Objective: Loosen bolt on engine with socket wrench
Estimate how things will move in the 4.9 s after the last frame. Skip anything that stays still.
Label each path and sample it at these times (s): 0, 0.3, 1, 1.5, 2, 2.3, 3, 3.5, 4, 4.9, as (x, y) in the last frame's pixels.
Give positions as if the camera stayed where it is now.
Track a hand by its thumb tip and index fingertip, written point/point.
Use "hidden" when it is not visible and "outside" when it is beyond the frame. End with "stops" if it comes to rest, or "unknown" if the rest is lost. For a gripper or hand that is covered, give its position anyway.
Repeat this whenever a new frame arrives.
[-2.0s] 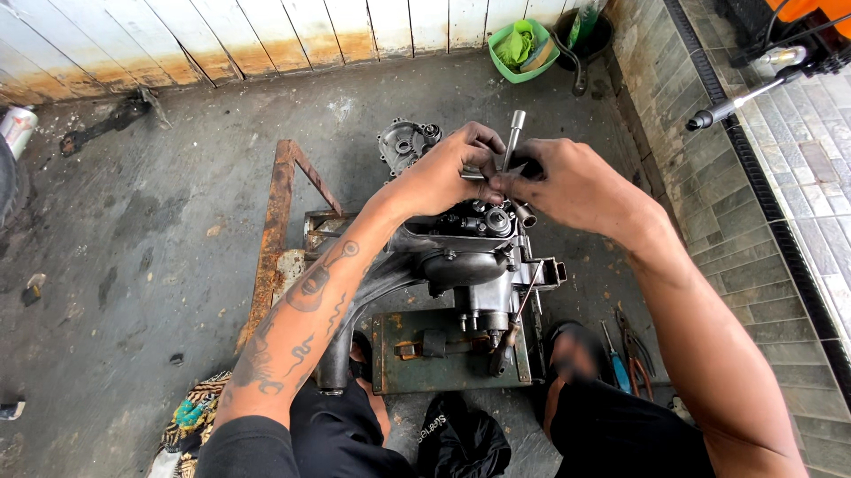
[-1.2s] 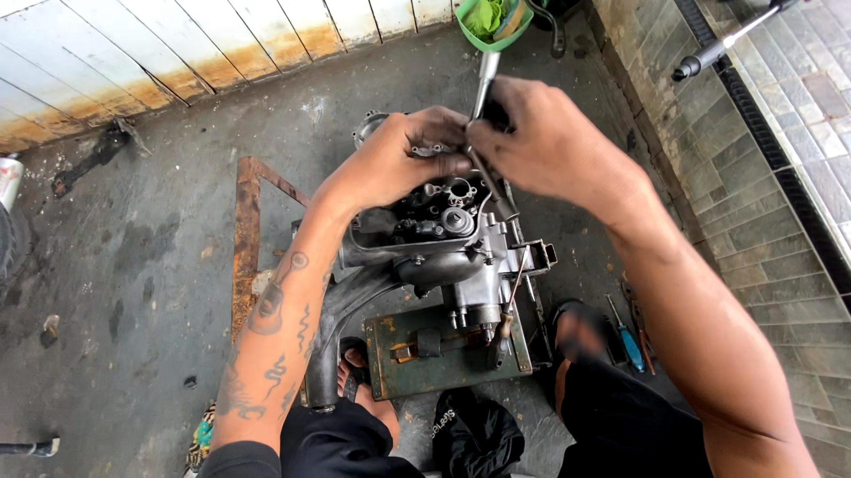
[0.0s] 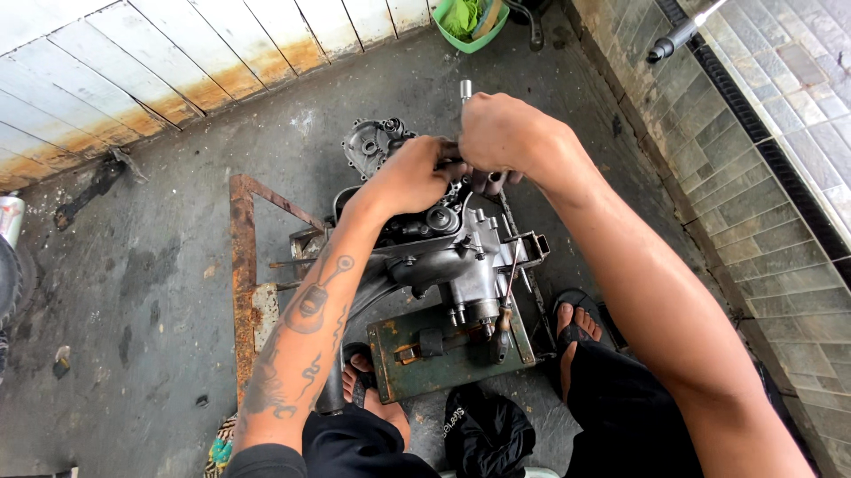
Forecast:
Y-shaped metal socket wrench: (469, 143) (459, 139) (458, 154) (465, 148) (448, 142) (467, 155) (441, 150) (465, 154) (448, 155) (465, 152)
left hand: (464, 170)/(473, 170) (463, 174)/(469, 168) (465, 167)/(456, 160) (467, 176)/(462, 164) (468, 169)/(463, 164) (462, 176)/(465, 171) (466, 173)/(467, 172) (463, 170)/(466, 164) (465, 181)/(457, 173) (464, 178)/(464, 171)
right hand: (474, 148)/(478, 172) (452, 140)/(476, 141) (471, 147)/(453, 128) (450, 151)/(492, 140) (425, 157)/(432, 159) (461, 188)/(484, 182) (425, 149)/(424, 135) (483, 123)/(513, 144) (419, 150)/(442, 162) (485, 126)/(510, 152)

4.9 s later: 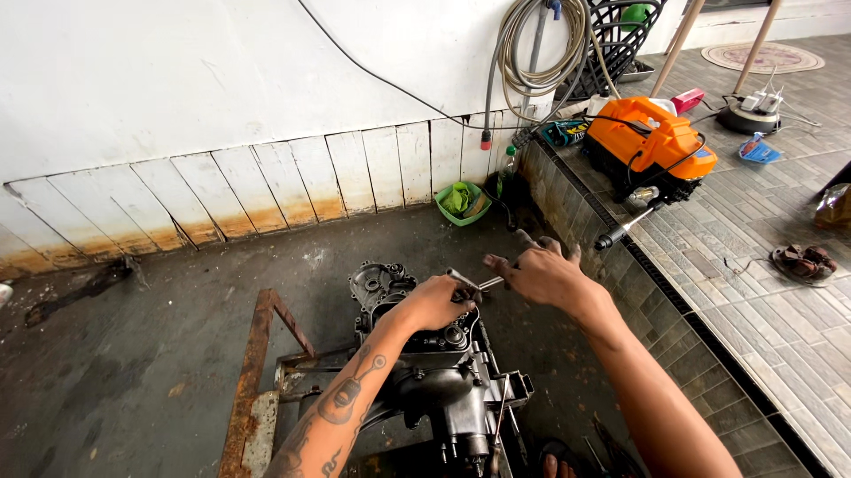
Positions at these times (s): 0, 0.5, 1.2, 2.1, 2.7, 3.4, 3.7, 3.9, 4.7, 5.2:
right hand: (495, 269)/(510, 291) (459, 271)/(465, 289) (501, 293)/(531, 285) (455, 295)/(455, 282) (513, 272)/(527, 262) (450, 289)/(460, 285) (485, 272)/(525, 294) (482, 262)/(529, 288) (464, 256)/(466, 252) (465, 303)/(493, 314)

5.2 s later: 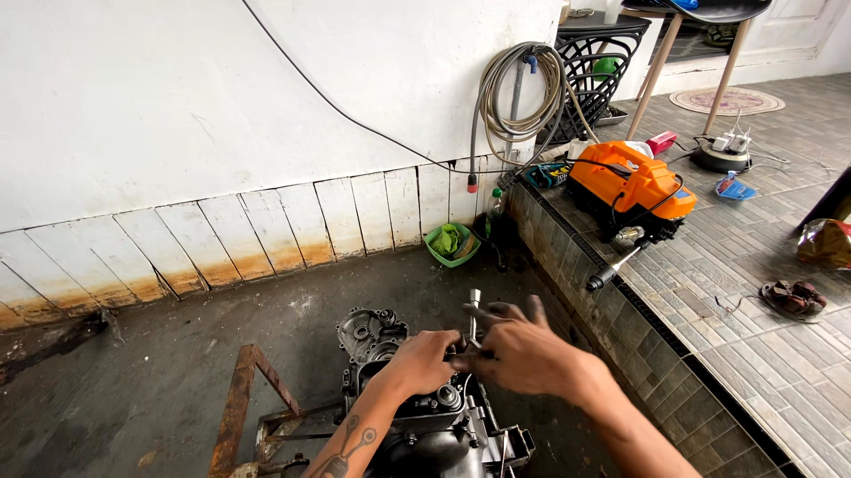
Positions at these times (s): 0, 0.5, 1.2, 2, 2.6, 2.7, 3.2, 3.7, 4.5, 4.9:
left hand: (461, 362)/(460, 355) (467, 360)/(467, 344) (469, 360)/(465, 339) (460, 362)/(460, 335) (467, 361)/(465, 344) (467, 363)/(468, 346) (459, 362)/(451, 365) (463, 362)/(464, 354) stops
right hand: (453, 364)/(483, 373) (473, 315)/(527, 353) (481, 308)/(517, 330) (459, 367)/(475, 367) (517, 325)/(525, 328) (507, 318)/(516, 321) (435, 352)/(452, 358) (519, 334)/(536, 348) (447, 351)/(457, 338) (459, 346)/(479, 362)

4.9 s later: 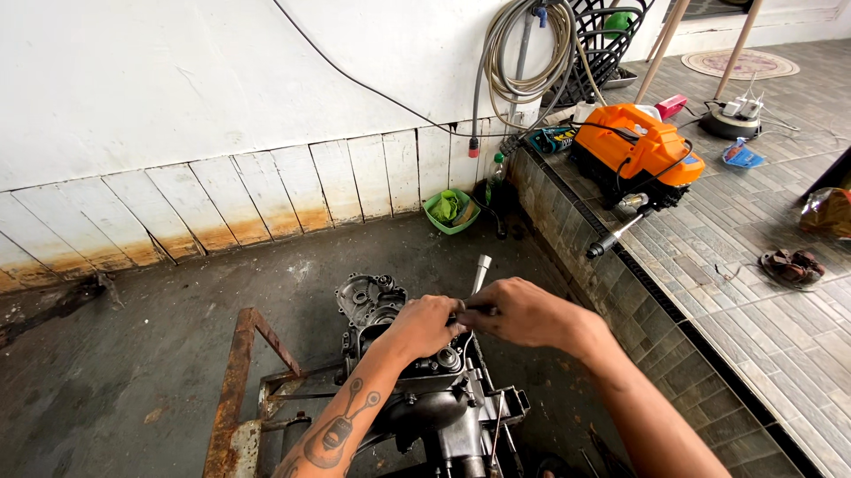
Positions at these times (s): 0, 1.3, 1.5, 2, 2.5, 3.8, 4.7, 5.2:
Y-shaped metal socket wrench: (473, 297) (475, 305) (471, 305) (477, 298) (477, 296) (456, 257) (443, 316) (448, 317)
left hand: (465, 325)/(461, 319) (467, 327)/(458, 320) (463, 326)/(458, 319) (466, 319)/(462, 316) (473, 315)/(470, 311) (457, 291)/(452, 296) (435, 344)/(436, 341) (436, 344)/(439, 343)
right hand: (462, 309)/(482, 325) (464, 311)/(474, 291) (464, 314)/(474, 314) (475, 303)/(481, 306) (479, 302)/(483, 298) (468, 329)/(470, 328) (457, 322)/(463, 323) (441, 335)/(445, 328)

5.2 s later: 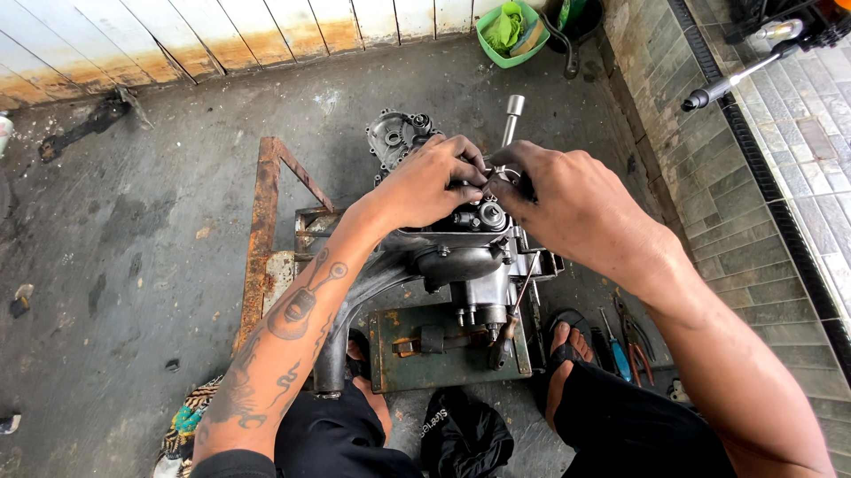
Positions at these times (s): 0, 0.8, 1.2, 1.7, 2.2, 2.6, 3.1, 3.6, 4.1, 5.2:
Y-shaped metal socket wrench: (503, 162) (496, 168) (498, 167) (495, 172) (497, 154) (507, 167) (505, 166) (503, 176) (496, 171) (486, 161)
left hand: (481, 194)/(484, 192) (488, 192)/(490, 185) (489, 194)/(480, 174) (492, 198)/(487, 183) (485, 178)/(486, 160) (497, 188)/(496, 177) (479, 185)/(501, 195) (482, 189)/(505, 187) (496, 190)/(500, 181) (482, 179)/(480, 174)
right hand: (493, 183)/(498, 174) (520, 191)/(520, 181) (533, 169)/(553, 156) (498, 132)/(526, 128) (459, 197)/(473, 186) (476, 199)/(520, 174) (479, 194)/(520, 215) (489, 200)/(519, 219) (549, 178)/(568, 191) (452, 172)/(458, 160)

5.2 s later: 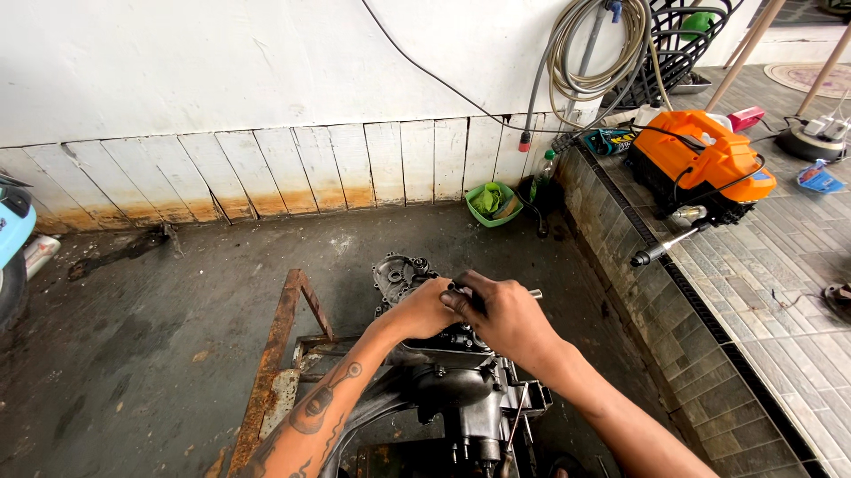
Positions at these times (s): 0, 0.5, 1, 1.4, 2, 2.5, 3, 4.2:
left hand: (474, 310)/(472, 306) (472, 312)/(479, 305) (482, 314)/(484, 308) (480, 313)/(484, 300) (484, 321)/(485, 314) stops
right hand: (451, 300)/(455, 292) (448, 312)/(451, 314) (523, 304)/(541, 306) (510, 295)/(521, 298) (485, 274)/(506, 272) (487, 317)/(477, 293) (489, 301)/(480, 283) (473, 284)/(484, 304)

